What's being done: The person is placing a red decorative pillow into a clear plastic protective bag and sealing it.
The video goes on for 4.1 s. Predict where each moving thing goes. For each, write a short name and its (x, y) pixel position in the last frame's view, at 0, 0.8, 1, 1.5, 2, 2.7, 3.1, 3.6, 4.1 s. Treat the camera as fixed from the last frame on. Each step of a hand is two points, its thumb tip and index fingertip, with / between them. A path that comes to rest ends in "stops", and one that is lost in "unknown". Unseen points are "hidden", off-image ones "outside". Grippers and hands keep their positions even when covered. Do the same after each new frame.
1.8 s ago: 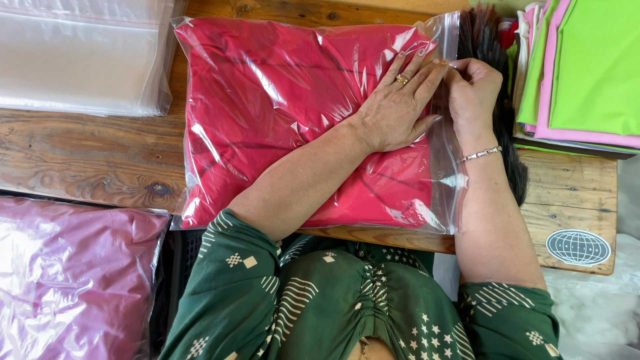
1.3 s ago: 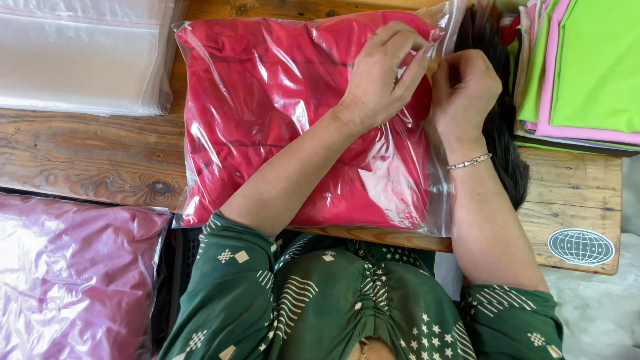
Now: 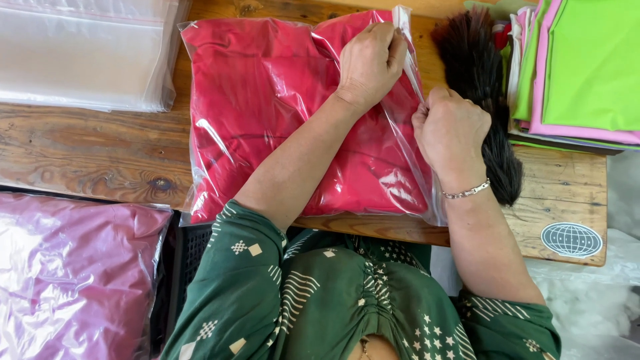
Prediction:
left hand: (393, 36)/(387, 53) (438, 56)/(431, 61) (467, 140)/(450, 114) (399, 189)/(418, 148) (432, 179)/(438, 143) (428, 178)/(435, 144) stops
right hand: (422, 110)/(434, 114) (451, 155)/(454, 159) (452, 158)/(454, 159) (442, 158)/(455, 162) (442, 177)/(455, 183) (438, 174)/(446, 183) (444, 175)/(440, 174) (440, 175)/(442, 173) (448, 205)/(445, 213)

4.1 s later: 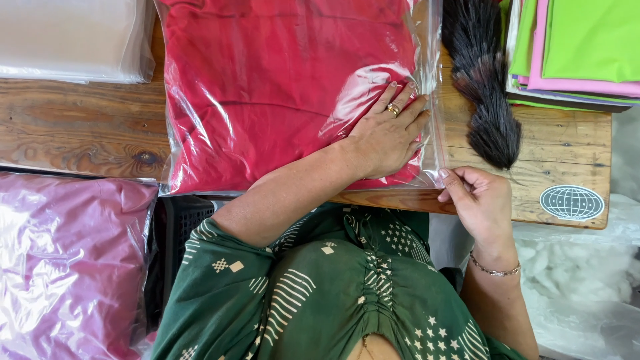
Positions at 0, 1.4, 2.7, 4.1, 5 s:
red pillow in clear zip bag: (296, 86) (309, 80) (309, 80) (289, 89) (396, 45)
left hand: (420, 144)/(428, 113) (432, 142)/(442, 110) (433, 141)/(447, 100) (416, 194)/(397, 153) (319, 122)/(328, 119)
right hand: (442, 170)/(438, 179) (447, 171)/(453, 165) (444, 148)/(443, 123) (351, 29)/outside (450, 30)/(502, 15)

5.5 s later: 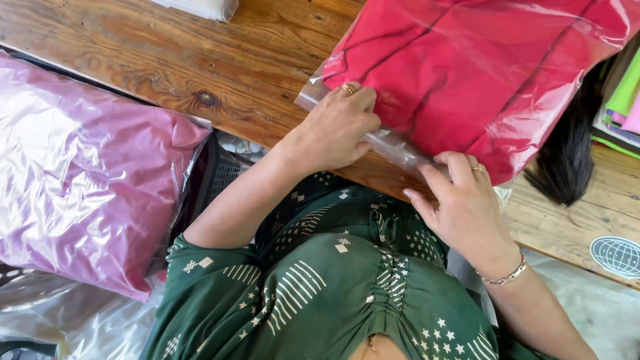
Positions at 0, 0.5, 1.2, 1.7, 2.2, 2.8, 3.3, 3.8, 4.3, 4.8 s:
red pillow in clear zip bag: (470, 62) (489, 57) (508, 71) (513, 64) (515, 62) (514, 63) (511, 65) (504, 58) (493, 67) (479, 56)
left hand: (370, 145)/(366, 132) (377, 116)/(373, 126) (432, 167)/(436, 148) (461, 156)/(465, 163) (466, 160)/(468, 176) (471, 164)/(474, 169) (469, 168)/(471, 170) (458, 162)/(450, 171) (446, 151)/(431, 155) (420, 173)/(419, 148)
right hand: (409, 187)/(424, 161) (478, 153)/(473, 149) (511, 179)/(516, 173) (508, 165)/(518, 176) (520, 165)/(514, 180) (510, 168)/(513, 185) (505, 175)/(510, 184) (506, 184)/(515, 193) (576, 220)/(580, 226) (560, 209)/(604, 252)

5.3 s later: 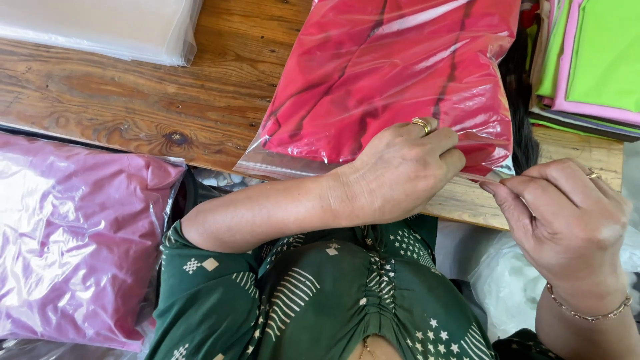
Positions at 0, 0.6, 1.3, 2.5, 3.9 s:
red pillow in clear zip bag: (395, 70) (403, 67) (431, 64) (431, 79) (433, 74)
left hand: (434, 161)/(440, 168) (411, 160)/(395, 162) (344, 138)/(326, 144) (383, 181)/(376, 187) (380, 147)/(353, 151)
right hand: (486, 178)/(508, 190) (539, 169)/(555, 180) (587, 167)/(591, 176) (440, 183)/(441, 189) (461, 176)/(476, 193)

